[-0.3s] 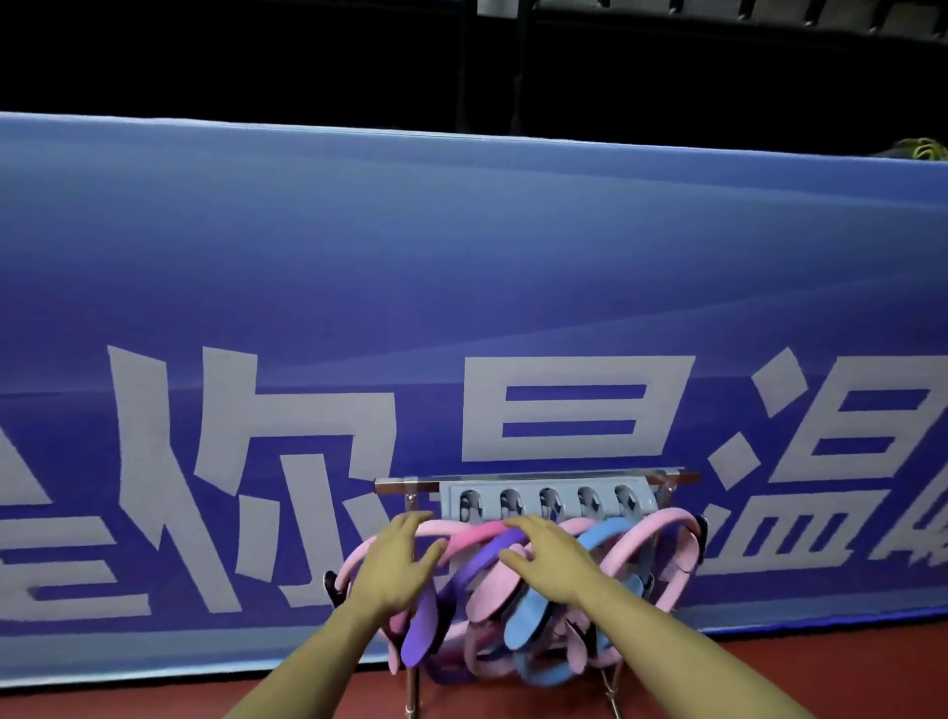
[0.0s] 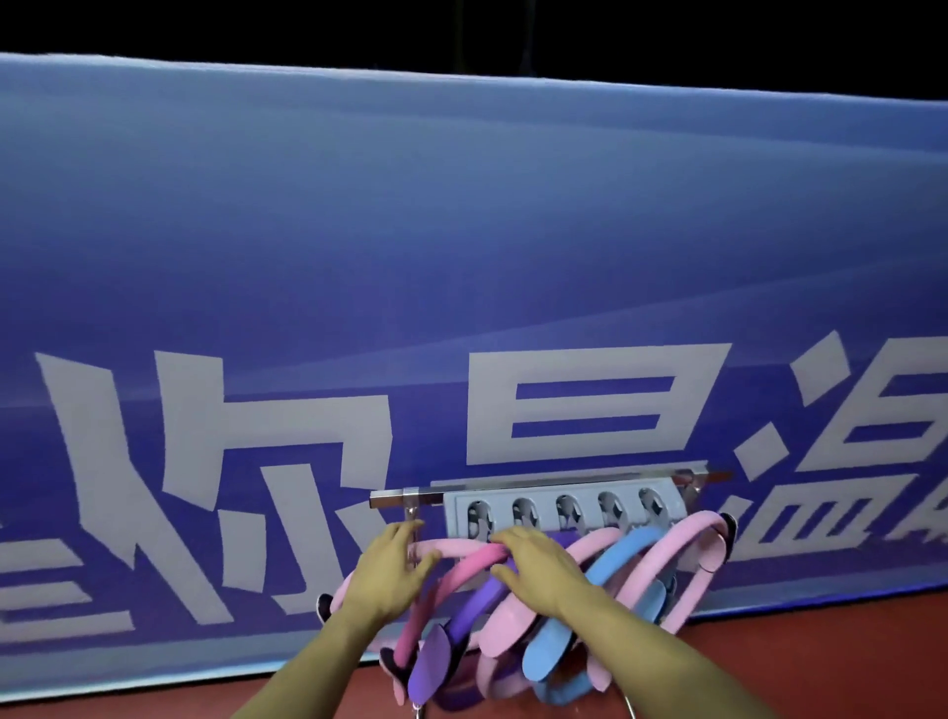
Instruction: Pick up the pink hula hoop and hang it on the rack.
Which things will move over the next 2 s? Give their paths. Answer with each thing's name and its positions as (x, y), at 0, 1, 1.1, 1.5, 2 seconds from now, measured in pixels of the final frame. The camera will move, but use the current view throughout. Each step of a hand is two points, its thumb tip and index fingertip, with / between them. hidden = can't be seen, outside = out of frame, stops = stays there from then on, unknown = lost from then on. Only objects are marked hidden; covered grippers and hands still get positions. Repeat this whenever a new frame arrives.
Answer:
light pink ring hoop with black grips: (403, 593) (396, 598) (392, 604) (425, 597) (432, 594)
left hand: (436, 550)/(421, 526) (460, 552)/(438, 548) (463, 551)/(441, 549) (457, 555)/(441, 558) (453, 535)/(442, 531)

